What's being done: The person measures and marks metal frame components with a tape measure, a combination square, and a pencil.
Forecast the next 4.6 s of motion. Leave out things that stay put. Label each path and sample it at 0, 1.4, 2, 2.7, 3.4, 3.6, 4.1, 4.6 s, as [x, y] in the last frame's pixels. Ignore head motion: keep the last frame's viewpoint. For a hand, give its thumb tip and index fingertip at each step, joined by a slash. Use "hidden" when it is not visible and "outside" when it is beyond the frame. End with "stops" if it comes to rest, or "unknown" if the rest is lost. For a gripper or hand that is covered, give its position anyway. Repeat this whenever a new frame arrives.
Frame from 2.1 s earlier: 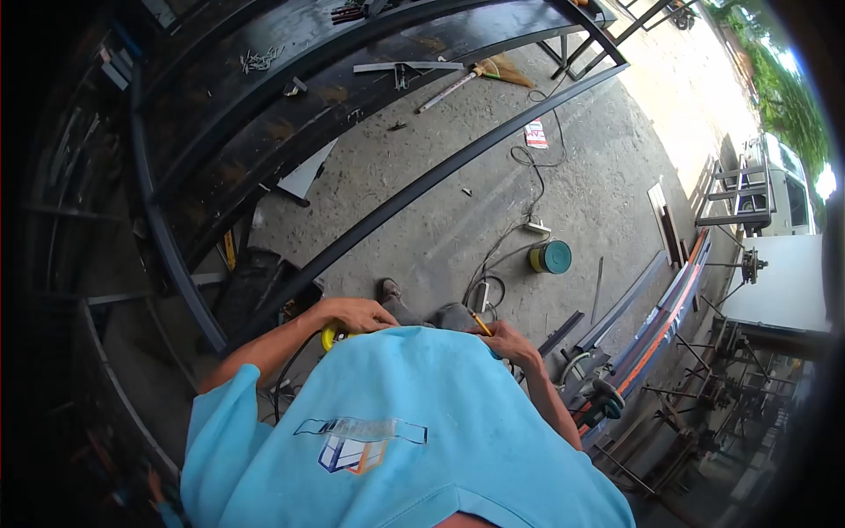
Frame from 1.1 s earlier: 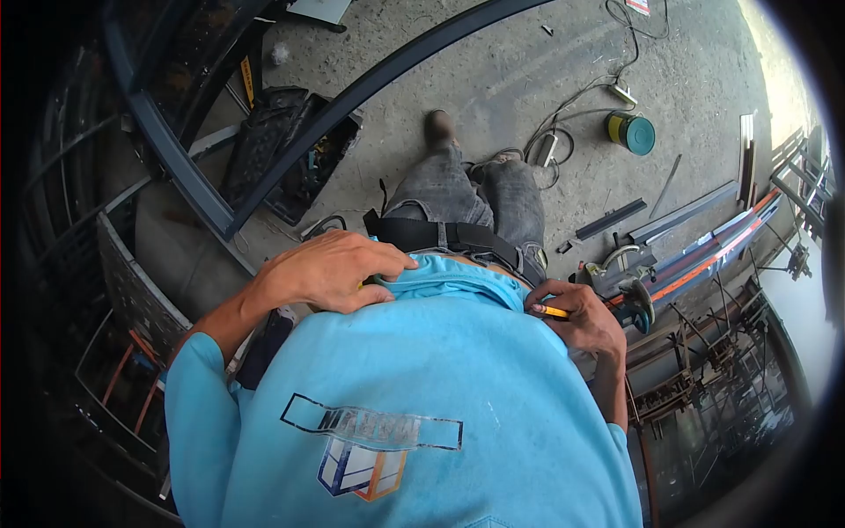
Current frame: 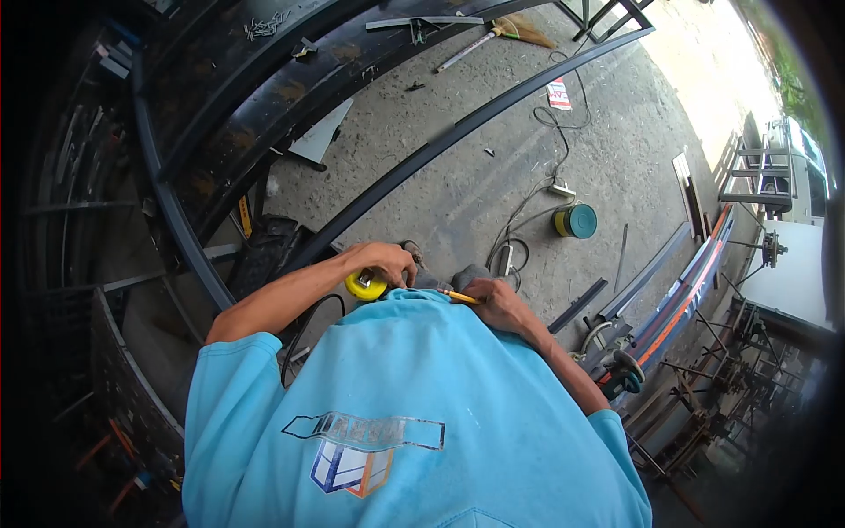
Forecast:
yellow tape measure: [366, 284] [390, 265] [370, 267] [343, 329] [359, 300] [369, 261] [489, 211] [472, 213]
yellow pencil: [462, 297] [435, 310] [441, 287] [499, 305] [506, 291] [514, 261] [489, 165] [580, 36]
left hand: [399, 292]/[409, 283] [429, 312]/[426, 304] [410, 297]/[407, 286] [384, 316]/[391, 309] [406, 278]/[398, 274] [401, 215]/[390, 201] [517, 177]/[459, 139] [480, 181]/[473, 190]
right hand: [466, 306]/[461, 296] [443, 315]/[437, 284] [450, 307]/[444, 283] [486, 315]/[488, 311] [496, 300]/[495, 295] [502, 278]/[500, 272] [499, 185]/[479, 182] [580, 59]/[574, 59]

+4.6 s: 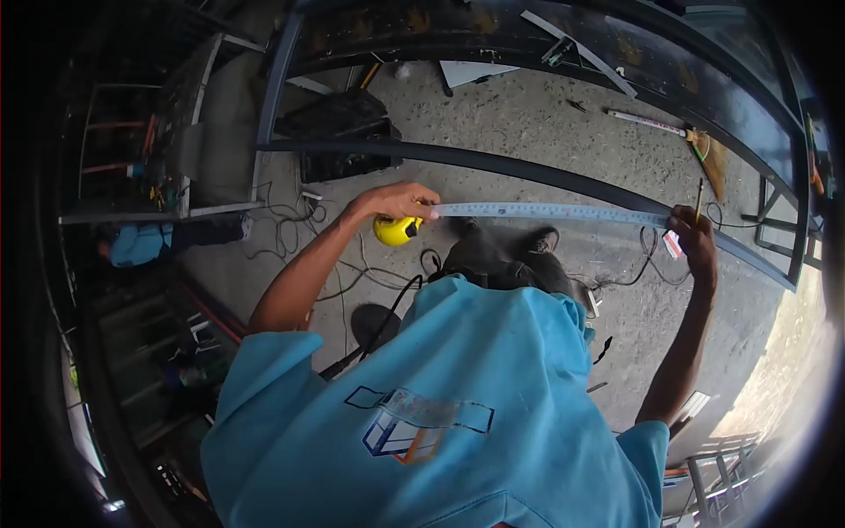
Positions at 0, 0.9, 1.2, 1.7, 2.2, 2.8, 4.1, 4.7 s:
yellow tape measure: [395, 228] [385, 165] [407, 170] [437, 179] [475, 175] [492, 181] [489, 171] [473, 172]
yellow pencil: [698, 202] [711, 206] [713, 204] [713, 201] [713, 201] [719, 202] [710, 201] [712, 204]
left hand: [437, 214]/[433, 215] [393, 142]/[400, 134] [398, 143]/[403, 133] [397, 141]/[399, 130] [391, 142]/[392, 132] stops
right hand: [671, 221]/[670, 214] [699, 220]/[697, 216] [702, 218]/[700, 214] [703, 218]/[700, 213] [707, 220]/[701, 216] [713, 222]/[707, 217] [702, 220]/[699, 216] [704, 220]/[701, 214]

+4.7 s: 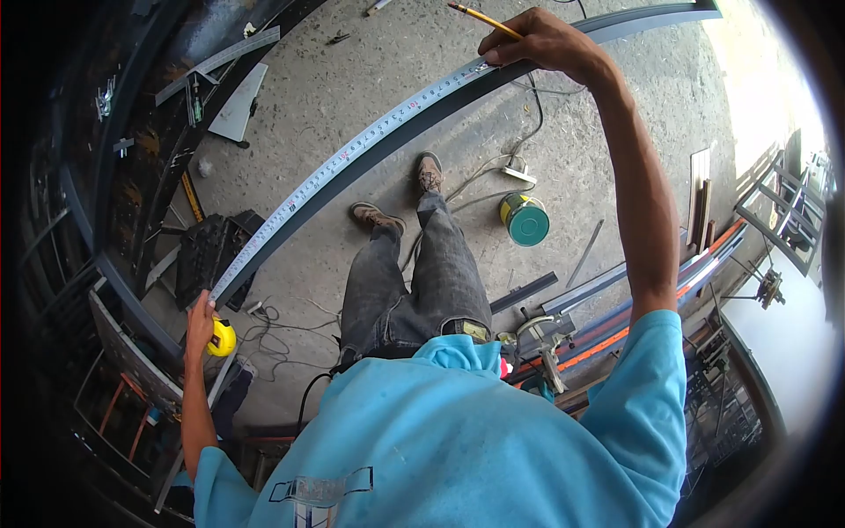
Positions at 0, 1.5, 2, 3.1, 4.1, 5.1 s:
yellow pencil: [488, 21] [489, 23] [490, 25] [242, 251] [237, 302] [236, 299]
right hand: [493, 56]/[489, 47] [498, 57]/[490, 49] [489, 55]/[490, 46] [230, 256]/[242, 245] [230, 303]/[223, 299] [228, 302]/[223, 295]

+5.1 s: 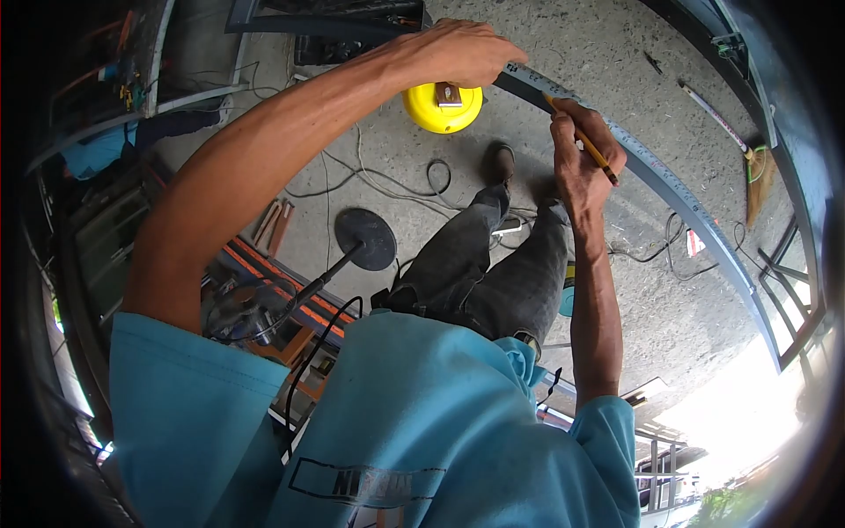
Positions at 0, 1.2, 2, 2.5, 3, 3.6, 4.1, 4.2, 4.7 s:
yellow tape measure: [442, 102] [446, 99] [399, 219] outside hidden hidden hidden hidden hidden
yellow pencil: [584, 140] [609, 160] [607, 312] [667, 176] [623, 162] [573, 149] [573, 146] [570, 143] [571, 151]
left hand: [474, 65]/[517, 53] [480, 68]/[511, 57] [455, 186]/[424, 87] outside unknown
right hand: [565, 120]/[562, 102] [590, 151]/[572, 148] [599, 311]/[614, 302] [651, 142]/[633, 140] unknown

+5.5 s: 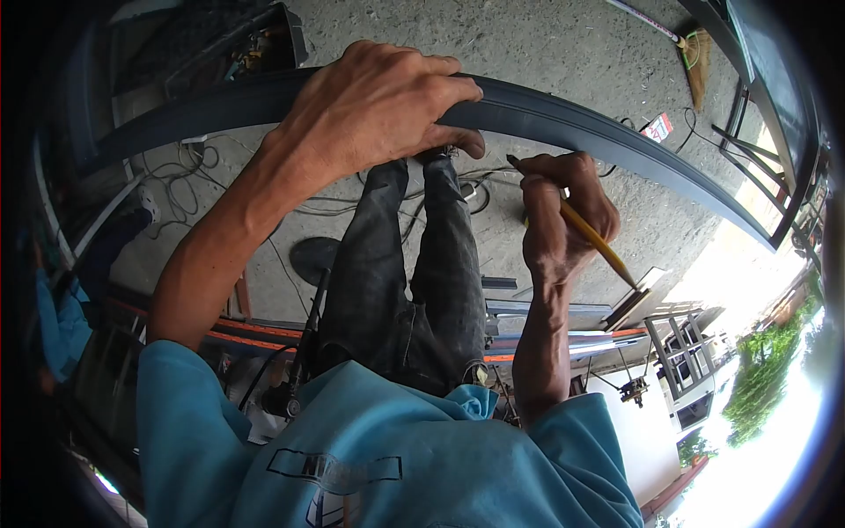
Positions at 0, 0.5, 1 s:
yellow pencil: [577, 222] [533, 268] [568, 215]
right hand: [558, 181]/[546, 163] [505, 260]/[499, 246] [526, 191]/[534, 170]

